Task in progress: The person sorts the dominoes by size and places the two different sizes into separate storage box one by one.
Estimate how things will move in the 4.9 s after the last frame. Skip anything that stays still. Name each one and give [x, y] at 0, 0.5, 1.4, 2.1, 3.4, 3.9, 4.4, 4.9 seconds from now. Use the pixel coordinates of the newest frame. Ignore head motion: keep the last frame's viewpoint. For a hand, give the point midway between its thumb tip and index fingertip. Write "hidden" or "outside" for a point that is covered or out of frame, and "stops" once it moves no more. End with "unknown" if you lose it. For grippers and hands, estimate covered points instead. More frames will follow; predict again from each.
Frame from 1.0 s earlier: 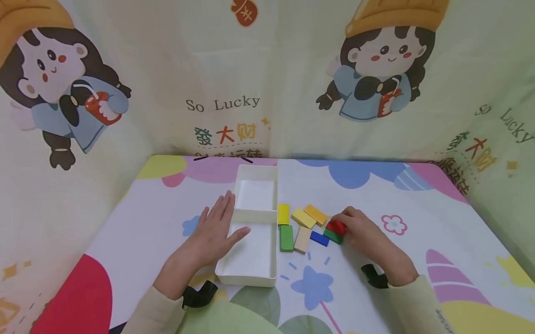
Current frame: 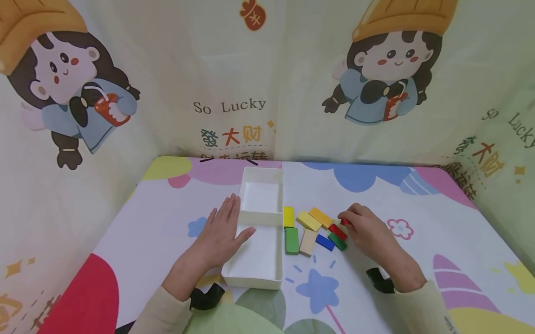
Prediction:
small red domino: [345, 222] [328, 215] [276, 238] [257, 263] [267, 269] [275, 271] stops
right hand: [343, 226] [327, 222] [274, 243] [255, 273] [262, 281] [262, 262] [299, 236] [338, 226]

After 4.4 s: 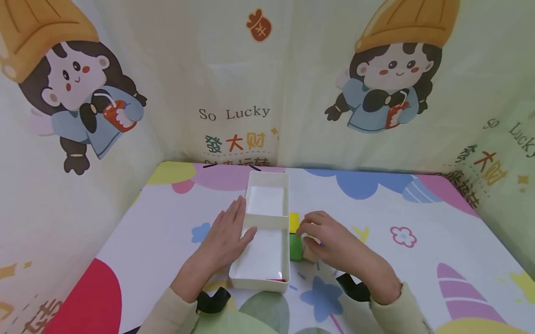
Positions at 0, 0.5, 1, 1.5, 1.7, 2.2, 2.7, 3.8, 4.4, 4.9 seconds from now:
small red domino: [340, 237] [340, 237] [340, 237] [338, 234] [337, 233] [337, 233] [343, 231] [343, 230] [325, 222] [297, 228]
right hand: [303, 241] [341, 232] [340, 240] [338, 238] [338, 238] [337, 237] [341, 238] [337, 235] [319, 228] [291, 233]

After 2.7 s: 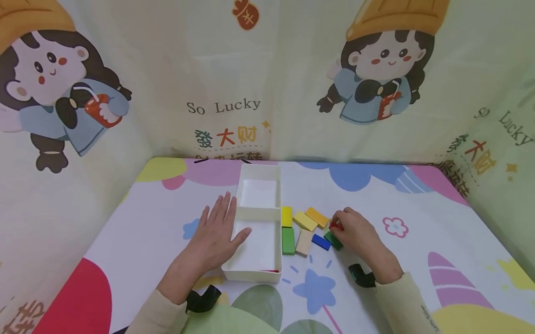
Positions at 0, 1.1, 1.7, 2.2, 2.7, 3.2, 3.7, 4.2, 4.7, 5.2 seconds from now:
small red domino: [336, 225] [336, 224] [317, 217] [289, 223] [264, 238] [253, 254] [258, 260] [262, 266] [264, 267] [269, 266]
right hand: [334, 231] [330, 229] [311, 223] [283, 229] [258, 243] [249, 259] [253, 264] [260, 277] [263, 278] [268, 251]

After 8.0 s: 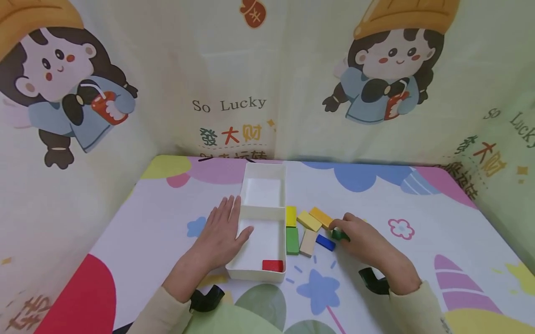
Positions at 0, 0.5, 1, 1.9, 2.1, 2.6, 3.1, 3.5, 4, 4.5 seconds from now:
small dark green domino: [339, 234] [342, 235] [341, 234] [327, 225] [312, 228] [279, 232] [261, 240] [257, 248] [259, 254] hidden
right hand: [336, 240] [340, 241] [338, 240] [322, 231] [308, 232] [276, 237] [256, 245] [254, 254] [256, 257] [258, 264]

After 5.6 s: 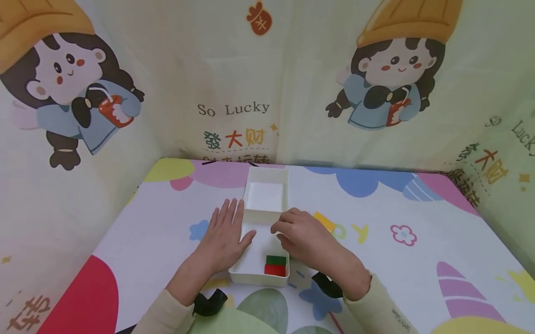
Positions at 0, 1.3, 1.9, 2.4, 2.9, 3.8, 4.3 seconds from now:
small blue domino: [328, 246] [328, 246] [327, 245] [326, 243] [330, 241] [329, 227] [301, 219]
right hand: [276, 238] [323, 242] [327, 250] [326, 248] [328, 246] [324, 232] [296, 225]

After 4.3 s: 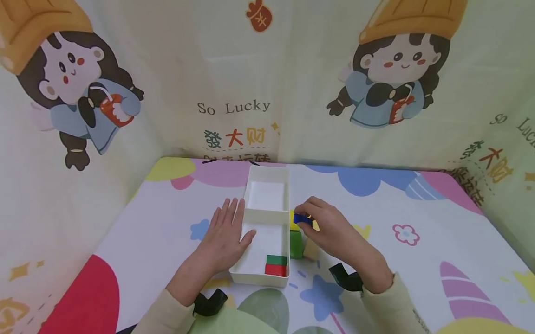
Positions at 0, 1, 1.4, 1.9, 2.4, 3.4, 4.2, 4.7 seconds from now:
small blue domino: [302, 219] [263, 240] [264, 247] [269, 249] [274, 252] stops
right hand: [296, 225] [259, 245] [262, 252] [262, 257] [263, 249] [319, 220] [318, 223] [323, 217]

